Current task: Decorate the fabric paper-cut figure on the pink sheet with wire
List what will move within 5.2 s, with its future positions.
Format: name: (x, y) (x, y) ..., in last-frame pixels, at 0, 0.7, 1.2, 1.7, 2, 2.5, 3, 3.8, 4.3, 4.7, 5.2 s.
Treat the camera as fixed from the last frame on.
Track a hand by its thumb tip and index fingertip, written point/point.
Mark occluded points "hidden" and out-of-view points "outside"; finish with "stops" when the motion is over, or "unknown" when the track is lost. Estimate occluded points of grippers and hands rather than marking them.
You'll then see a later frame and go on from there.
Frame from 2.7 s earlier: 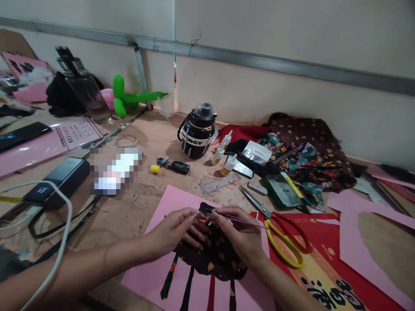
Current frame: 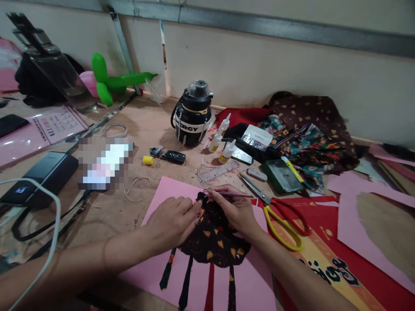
pink tweezers: (230, 194) (226, 195) (226, 194) (226, 192) (226, 192) (229, 191) (243, 185) (291, 229) (281, 223) (283, 225) (286, 227)
black key fob: (174, 157) (174, 157) (174, 157) (174, 157) (174, 157) (174, 157) (174, 157) (174, 157) (174, 157) (168, 142) (168, 108)
left hand: (197, 217)/(202, 202) (197, 214)/(201, 197) (193, 210)/(201, 194) (194, 209)/(201, 195) (191, 208)/(201, 195) (193, 209)/(201, 196) (210, 226)/(208, 191) (207, 221)/(209, 193) (188, 175)/(191, 165) (159, 144)/(156, 141) (166, 113)/(165, 105)
right hand: (211, 192)/(209, 191) (208, 195)/(205, 194) (208, 193)/(206, 194) (209, 192)/(207, 193) (209, 193)/(207, 194) (211, 193)/(209, 193) (225, 182)/(225, 184) (265, 223)/(259, 226) (260, 214)/(256, 224) unknown

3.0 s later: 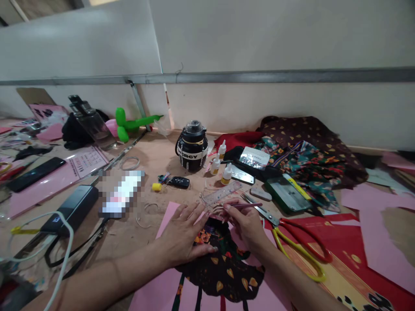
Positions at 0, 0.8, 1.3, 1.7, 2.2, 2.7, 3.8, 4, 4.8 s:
pink tweezers: (240, 206) (289, 249) (279, 243) (282, 245) (286, 247) (290, 230) (298, 226) (283, 233) (240, 238)
black key fob: (179, 182) (179, 182) (179, 182) (172, 169) (172, 141) hidden (174, 139) stops
left hand: (214, 251)/(211, 214) (213, 246)/(212, 216) (190, 199)/(193, 189) (165, 172)/(162, 169) (170, 145)/(169, 138) (199, 176)/(200, 168) (192, 219)/(208, 236) (197, 227)/(210, 227) (199, 225)/(208, 229)
right hand: (223, 204)/(224, 205) (262, 243)/(260, 247) (257, 234)/(258, 246) unknown

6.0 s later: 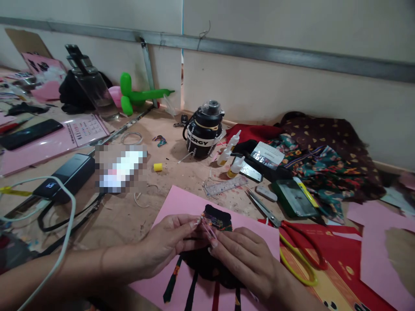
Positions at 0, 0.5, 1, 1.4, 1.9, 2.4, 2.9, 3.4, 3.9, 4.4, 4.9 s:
pink tweezers: (209, 230) (243, 223) (241, 225) (236, 220) (234, 223) (234, 223) (236, 218) (236, 216) stops
left hand: (201, 221)/(213, 224) (201, 221)/(210, 221) (199, 236)/(208, 223) (199, 224)/(206, 209) (200, 221)/(205, 208) (206, 202)/(205, 203) stops
right hand: (225, 254)/(211, 247) (227, 218)/(223, 217) (227, 216)/(222, 213) (224, 214)/(218, 210) (221, 219)/(215, 213) (222, 218)/(216, 213) (225, 214)/(218, 210) (224, 213)/(219, 210) (224, 211)/(219, 208) (224, 212)/(218, 208) (225, 213)/(219, 212)

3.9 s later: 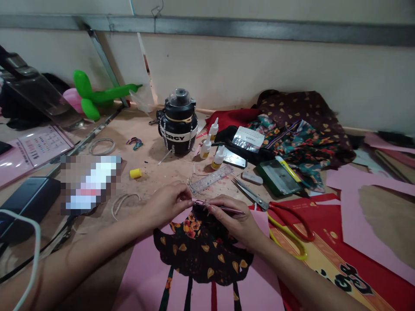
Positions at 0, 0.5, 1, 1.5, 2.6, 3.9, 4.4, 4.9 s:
pink tweezers: (222, 208) (221, 207) (221, 209) (239, 200) (306, 198) (248, 263) (236, 224) (231, 236)
left hand: (193, 202)/(192, 201) (196, 202)/(192, 201) (193, 203)/(192, 202) (193, 198)/(194, 201) (186, 210)/(182, 222) (195, 229)/(206, 220) (194, 231)/(207, 220) (191, 227)/(203, 219)
right hand: (210, 208)/(204, 205) (210, 208)/(203, 206) (211, 210)/(204, 210) (225, 195)/(222, 196) (280, 184)/(275, 185) (229, 248)/(215, 249) (228, 214)/(222, 212) (229, 236)/(219, 232)

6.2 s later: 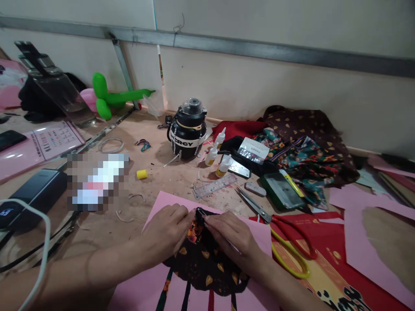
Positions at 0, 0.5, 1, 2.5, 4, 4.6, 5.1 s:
pink tweezers: (220, 235) (222, 232) (223, 231) (256, 211) (264, 199) (274, 200) (282, 201)
thin white strip: (171, 161) (171, 161) (171, 161) (171, 161) (176, 156) (173, 152) (164, 167)
left hand: (188, 226)/(197, 213) (192, 211)/(196, 211) (197, 206)/(196, 208) (196, 233)/(204, 205) (174, 160)/(178, 155) (176, 154)/(178, 160) (167, 177)/(168, 183)
right hand: (214, 229)/(203, 221) (214, 227)/(203, 218) (215, 226)/(204, 218) (245, 228)/(242, 211) (266, 220)/(253, 203) (276, 221)/(264, 204) (279, 220)/(269, 203)

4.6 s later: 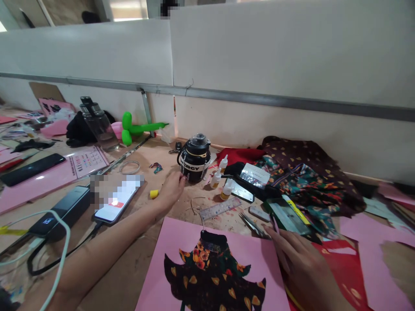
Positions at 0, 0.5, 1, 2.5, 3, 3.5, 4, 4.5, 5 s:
scissors with red and yellow handles: (263, 235) (263, 235) (263, 235) (298, 264) (270, 247) (242, 231) (222, 206) (214, 193) (215, 188)
thin white strip: (182, 175) (173, 188) (184, 175) (185, 180) (184, 181) (186, 181) (187, 180) (186, 174) (183, 171)
left hand: (184, 177)/(185, 182) (176, 197)/(176, 203) (184, 181)/(188, 178) (183, 186)/(186, 185) (181, 187)/(184, 184) (183, 188)/(184, 186) (186, 184)/(185, 184) (185, 174)/(182, 176) (182, 170)/(182, 172)
right hand: (279, 246)/(265, 229) (282, 247)/(271, 228) (290, 248)/(275, 228) (305, 272)/(307, 271) unknown

